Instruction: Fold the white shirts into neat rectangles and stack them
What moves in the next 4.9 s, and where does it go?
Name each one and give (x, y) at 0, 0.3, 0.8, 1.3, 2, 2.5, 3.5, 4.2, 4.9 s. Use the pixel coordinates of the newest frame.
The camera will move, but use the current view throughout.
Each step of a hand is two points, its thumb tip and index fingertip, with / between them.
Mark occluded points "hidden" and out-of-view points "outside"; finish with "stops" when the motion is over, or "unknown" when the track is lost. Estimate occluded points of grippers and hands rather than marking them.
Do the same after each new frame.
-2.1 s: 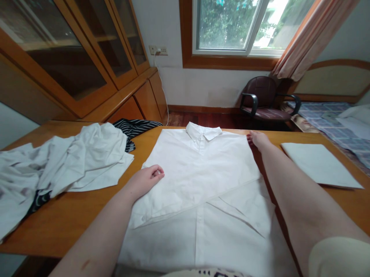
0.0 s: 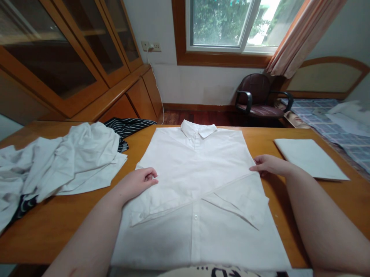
left hand: (157, 181)/(155, 180) (155, 181)/(152, 182) (156, 181)/(152, 181) (155, 176)/(151, 180) (155, 178)/(151, 180) (155, 176)/(151, 181) (156, 182)/(148, 183) (151, 178)/(149, 174) (219, 188)/(223, 173)
right hand: (248, 170)/(253, 169) (248, 172)/(256, 172) (222, 167)/(223, 153) (250, 147)/(254, 143) (224, 149)/(228, 137) (233, 135)/(242, 127) (235, 153)/(240, 143) stops

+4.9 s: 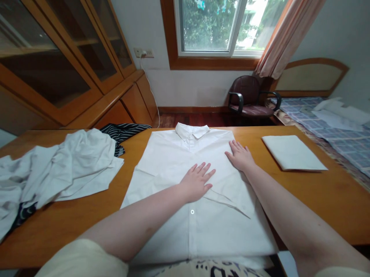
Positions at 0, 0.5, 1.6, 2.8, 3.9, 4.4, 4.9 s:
left hand: (212, 186)/(216, 171) (165, 198)/(169, 180) (185, 148)/(181, 140) (173, 146)/(171, 139) stops
right hand: (226, 151)/(230, 142) (226, 151)/(229, 142) (226, 152)/(229, 143) (205, 131)/(208, 129) (206, 133)/(205, 132) (206, 131)/(206, 130) (199, 137)/(205, 130)

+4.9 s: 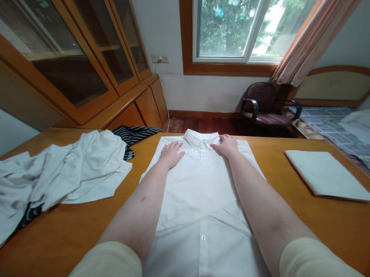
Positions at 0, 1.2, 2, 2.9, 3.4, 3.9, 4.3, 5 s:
white collared button-up shirt: (202, 205) (203, 205) (202, 205) (210, 202) (210, 200) (210, 201) (210, 202) (209, 205)
left hand: (184, 152)/(182, 143) (182, 151)/(182, 144) (153, 162)/(152, 158) (158, 163)/(157, 163) (155, 161)/(153, 161) (155, 165)/(155, 160) (159, 163)/(158, 163) (155, 164)/(155, 167)
right hand: (211, 145)/(219, 137) (252, 151)/(253, 153) (255, 168)/(254, 168) (261, 162)/(264, 166) (264, 165)/(269, 167) (264, 168)/(268, 164) (260, 166)/(263, 166) (265, 166)/(263, 166)

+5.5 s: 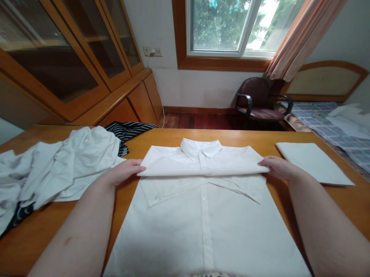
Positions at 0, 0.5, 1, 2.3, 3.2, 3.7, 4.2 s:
right hand: (258, 164)/(263, 168) (254, 171)/(248, 167) (254, 158)/(257, 158) (253, 158)/(256, 160) (251, 157)/(251, 158) (251, 160)/(247, 157) (253, 163)/(248, 160)

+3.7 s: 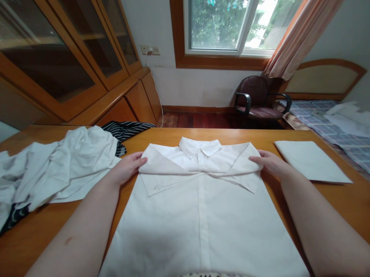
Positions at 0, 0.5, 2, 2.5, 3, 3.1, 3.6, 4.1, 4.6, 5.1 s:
white collared button-up shirt: (201, 196) (202, 198) (204, 200) (203, 194) (202, 195) (202, 195) (203, 196) (205, 183) stops
left hand: (149, 160)/(152, 158) (150, 164)/(154, 159) (155, 168)/(155, 167) (153, 162)/(156, 162) (151, 172)/(154, 167) (152, 173)/(154, 166) (150, 184)/(152, 182) (155, 176)/(158, 171) (152, 178)/(155, 176) (172, 177)/(175, 168)
right hand: (250, 159)/(246, 156) (252, 162)/(247, 158) (246, 164)/(247, 167) (252, 156)/(253, 160) (251, 166)/(248, 164) (250, 166)/(247, 166) (252, 181)/(249, 181) (246, 160)/(246, 159) (248, 164)/(248, 168) (231, 175)/(225, 169)

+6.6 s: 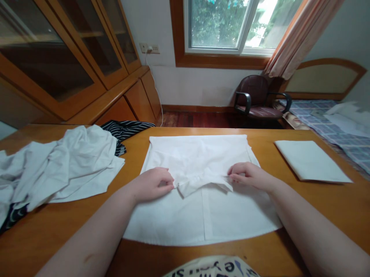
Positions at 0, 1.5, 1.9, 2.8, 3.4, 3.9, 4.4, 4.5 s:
right hand: (230, 177)/(236, 184) (230, 169)/(224, 164) (231, 183)/(223, 181) (254, 154)/(252, 159) (248, 154)/(249, 159) (246, 150)/(248, 149) (246, 149)/(246, 146) (246, 148)/(246, 145)

